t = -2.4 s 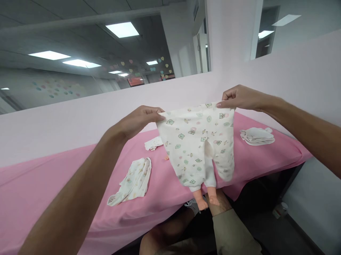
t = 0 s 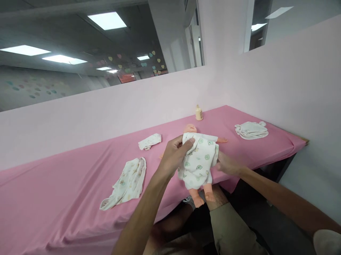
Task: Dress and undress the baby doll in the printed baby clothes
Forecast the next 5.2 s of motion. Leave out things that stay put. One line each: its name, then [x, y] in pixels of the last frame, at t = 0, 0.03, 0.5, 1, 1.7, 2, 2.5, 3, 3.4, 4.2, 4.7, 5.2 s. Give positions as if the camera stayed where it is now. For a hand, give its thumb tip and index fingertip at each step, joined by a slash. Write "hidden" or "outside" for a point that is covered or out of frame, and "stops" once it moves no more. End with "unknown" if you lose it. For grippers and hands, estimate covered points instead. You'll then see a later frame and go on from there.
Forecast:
white baby pants with green print: [199, 160] [198, 161] [213, 143] [221, 132] [228, 123] stops
left hand: [194, 138]/[194, 146] [195, 138]/[194, 147] [184, 143]/[184, 144] [171, 157]/[172, 158] [173, 163]/[175, 161] [170, 150]/[171, 147] [177, 146]/[175, 141] [178, 148]/[175, 140] stops
right hand: [208, 164]/[195, 148] [206, 168]/[194, 149] [211, 136]/[210, 137] unknown

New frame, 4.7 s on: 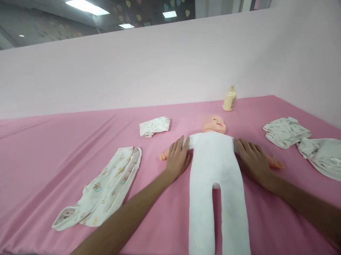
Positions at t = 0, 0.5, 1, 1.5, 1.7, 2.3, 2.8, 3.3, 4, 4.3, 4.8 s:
white long-sleeved printed baby shirt: [107, 187] [107, 187] [107, 187] [107, 187] [107, 187] [111, 181] [107, 184] [104, 181] [189, 108] [193, 107] [204, 105]
left hand: [189, 151]/[189, 138] [188, 152]/[189, 139] [186, 153]/[189, 140] [154, 138]/[152, 132] [144, 149]/[139, 144] [138, 156]/[129, 164] [128, 157]/[121, 165] [128, 149]/[121, 151] [204, 86]/[194, 91] [198, 90]/[195, 98] [166, 85]/[172, 92]
right hand: [239, 152]/[236, 143] [240, 154]/[235, 145] [238, 153]/[235, 144] [238, 152]/[236, 144] [238, 151]/[236, 143] [241, 151]/[236, 139] [240, 152]/[236, 138] [240, 152]/[237, 140] [192, 106]/[190, 108] [201, 97]/[198, 101] [218, 99]/[221, 105]

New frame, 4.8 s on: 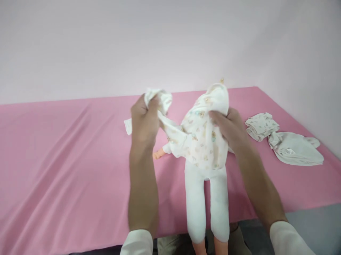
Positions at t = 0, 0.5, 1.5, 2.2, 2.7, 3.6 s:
white long-sleeved printed baby shirt: [200, 131] [223, 109] [198, 138] [198, 119] [195, 118] [169, 93]
left hand: [157, 98]/[163, 104] [205, 123]/[203, 109] [183, 124]/[190, 126] [138, 109]/[146, 99] [126, 103]/[129, 97] [177, 104]/[178, 104]
right hand: [210, 114]/[212, 119] [224, 101]/[227, 104] [218, 124]/[204, 119] [266, 98]/[254, 96] [277, 95]/[270, 92] [211, 132]/[213, 102]

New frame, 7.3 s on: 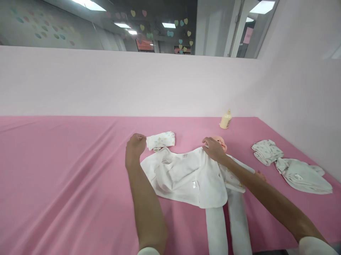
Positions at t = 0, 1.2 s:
left hand: [146, 139]/[146, 138] [213, 163]/[209, 159]
right hand: [206, 146]/[203, 144] [236, 164]/[225, 169]

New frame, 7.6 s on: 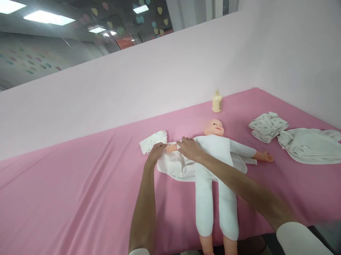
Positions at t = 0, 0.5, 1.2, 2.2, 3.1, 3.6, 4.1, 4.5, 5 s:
white long-sleeved printed baby shirt: [178, 165] [179, 165] [188, 149] [192, 150] [242, 158] [232, 160] [237, 157] stops
baby doll: [215, 156] [214, 157] [215, 165] [212, 152] [212, 159] [213, 154] [211, 153] [209, 155] [208, 153]
left hand: [167, 146]/[163, 150] [182, 148]/[175, 151] [205, 162]/[208, 160] [249, 156]/[255, 149] [246, 140]/[247, 132] [259, 139]/[250, 137] [255, 142]/[246, 144] [252, 144]/[244, 148] [244, 145]/[240, 142]
right hand: [180, 148]/[179, 146] [181, 147]/[180, 141] [199, 133]/[197, 136] [259, 165]/[261, 167] [280, 137]/[278, 136] [233, 140]/[232, 135] [248, 133]/[249, 131] [256, 135]/[253, 130] [248, 138]/[242, 133]

